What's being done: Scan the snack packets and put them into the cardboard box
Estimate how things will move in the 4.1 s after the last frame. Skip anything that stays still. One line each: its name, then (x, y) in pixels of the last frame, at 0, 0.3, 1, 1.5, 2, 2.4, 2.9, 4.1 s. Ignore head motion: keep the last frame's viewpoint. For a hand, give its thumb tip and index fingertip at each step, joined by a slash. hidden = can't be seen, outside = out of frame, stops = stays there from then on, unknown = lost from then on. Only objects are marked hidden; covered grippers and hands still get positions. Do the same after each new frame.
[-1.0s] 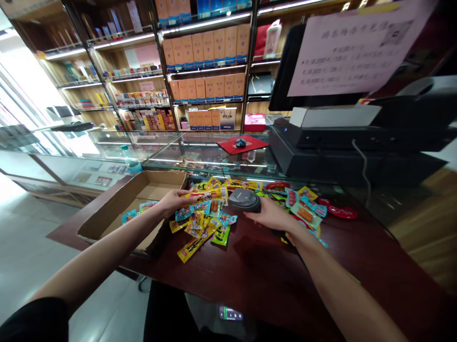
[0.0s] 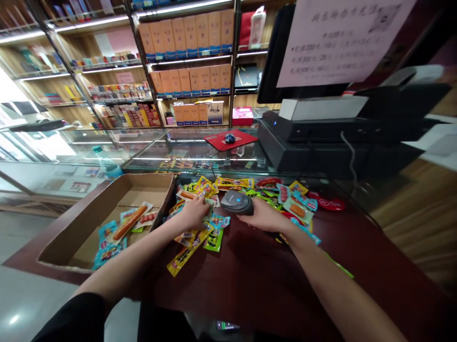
gray barcode scanner: (236, 202) (237, 203) (234, 203) (233, 202) (234, 202) (232, 204) (241, 196) (226, 214)
green snack packet: hidden (209, 202) (205, 191) (205, 192) (196, 181) (119, 213) stops
small yellow snack packet: hidden hidden hidden hidden hidden hidden (206, 190) (195, 202)
left hand: (203, 226)/(210, 211) (205, 212)/(210, 204) (203, 193)/(199, 191) (203, 192)/(198, 192) (195, 182)/(190, 182) (119, 190)/(119, 188) (203, 191)/(200, 189) (192, 198)/(188, 196)
right hand: (239, 216)/(234, 208) (239, 215)/(233, 206) (234, 217)/(230, 207) (232, 216)/(228, 206) (234, 216)/(228, 205) (231, 218)/(230, 214) (240, 209)/(235, 201) (230, 227)/(224, 218)

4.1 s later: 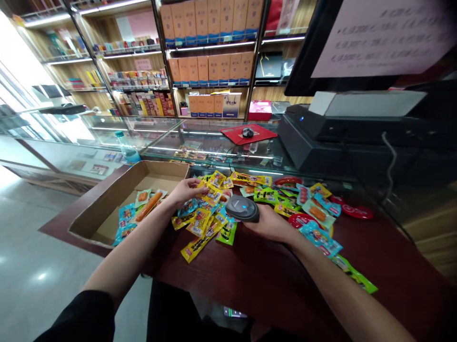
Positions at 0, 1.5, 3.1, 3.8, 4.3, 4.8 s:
small yellow snack packet: (211, 194) (140, 203) stops
small yellow snack packet: (220, 181) (220, 181) (209, 192) (217, 198) (211, 185) (145, 193)
left hand: (210, 189)/(205, 187) (158, 173)/(154, 175) (207, 191)/(198, 190) (214, 200)/(206, 196) (207, 190)/(199, 188) (141, 180)/(138, 178)

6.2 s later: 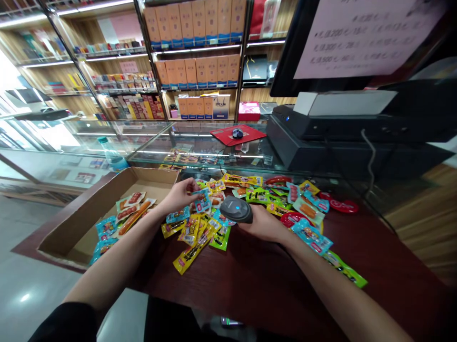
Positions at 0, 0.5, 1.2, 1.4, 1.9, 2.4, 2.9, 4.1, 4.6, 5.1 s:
gray barcode scanner: (236, 210) (235, 213) (236, 213) (232, 215) (232, 217) (232, 215) (233, 214) (234, 214) (232, 214) (230, 218)
blue snack packet: (201, 199) (211, 199) (207, 193) (181, 186) (149, 198) (113, 210) stops
small yellow snack packet: hidden hidden hidden hidden (194, 228) (200, 220) (208, 204) (208, 203) (201, 189) (135, 199)
left hand: (204, 196)/(198, 192) (210, 201)/(207, 198) (205, 194)/(200, 191) (178, 186)/(174, 184) (153, 201)/(152, 194) (196, 237)/(205, 218) (206, 201)/(199, 198) (205, 206)/(196, 201) (200, 197)/(192, 192) (125, 179)/(121, 177)
right hand: (239, 223)/(231, 211) (240, 229)/(231, 214) (239, 226)/(232, 215) (236, 228)/(229, 219) (234, 230)/(227, 221) (238, 229)/(230, 218) (238, 229)/(231, 217) (236, 227)/(229, 215) (237, 227)/(231, 221) (233, 231)/(225, 220)

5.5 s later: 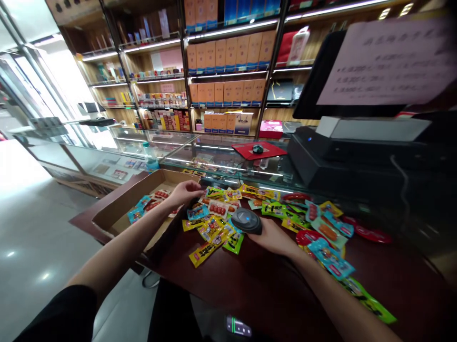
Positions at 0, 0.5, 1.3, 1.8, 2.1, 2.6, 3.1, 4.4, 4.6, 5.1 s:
small yellow snack packet: (218, 208) (223, 210) (224, 196) (222, 204) (219, 203) (222, 205) (204, 185) (167, 209) stops
green snack packet: hidden hidden hidden hidden hidden hidden hidden (216, 192) (221, 195) (225, 200)
left hand: (205, 193)/(201, 190) (223, 220)/(229, 210) (222, 198)/(221, 194) (225, 204)/(223, 196) (223, 209)/(224, 203) (222, 209)/(221, 204) (203, 190)/(200, 187) (221, 206)/(224, 201) (221, 202)/(222, 196) (223, 199)/(219, 197)

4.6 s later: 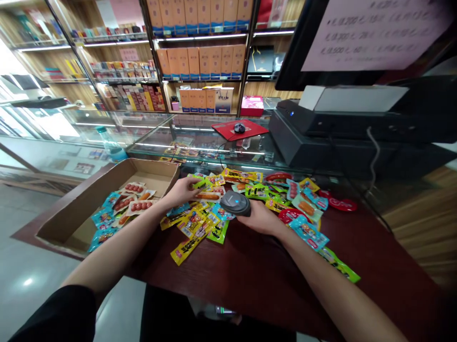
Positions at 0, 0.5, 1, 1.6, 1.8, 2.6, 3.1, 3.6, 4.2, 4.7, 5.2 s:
gray barcode scanner: (235, 203) (234, 205) (234, 205) (230, 208) (230, 208) (241, 197) (237, 202) (239, 199) (242, 197) (240, 197) (234, 202)
green snack packet: (202, 182) (206, 189) (207, 192) (134, 181) (125, 190) (88, 230) stops
long yellow sausage packet: (209, 197) (209, 197) (209, 197) (209, 197) (209, 197) (209, 197) (207, 197) (208, 188) (209, 189) (189, 176) (129, 205)
left hand: (202, 192)/(203, 184) (204, 188)/(199, 186) (203, 190)/(200, 188) (123, 184)/(121, 182) (88, 193)/(88, 189) (204, 194)/(202, 190) (192, 203)/(202, 194) (200, 187)/(199, 186) (200, 186)/(197, 186) (171, 176)/(170, 178) (128, 191)/(124, 190)

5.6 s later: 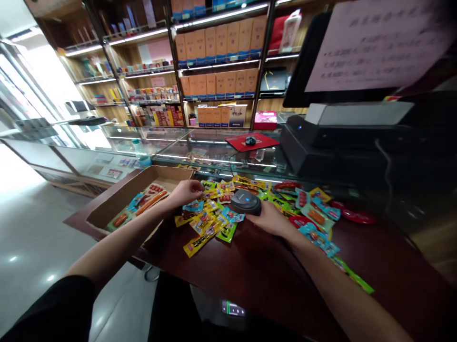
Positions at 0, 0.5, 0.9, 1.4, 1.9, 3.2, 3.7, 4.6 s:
slim yellow snack packet: (185, 219) (185, 219) (196, 215) (219, 196) (219, 198) (158, 194) stops
left hand: (204, 194)/(203, 192) (213, 204)/(214, 201) (207, 210)/(205, 207) (221, 198)/(219, 193) (218, 201)/(217, 197) (208, 189)/(207, 186) (207, 198)/(208, 190) (214, 192)/(213, 189)

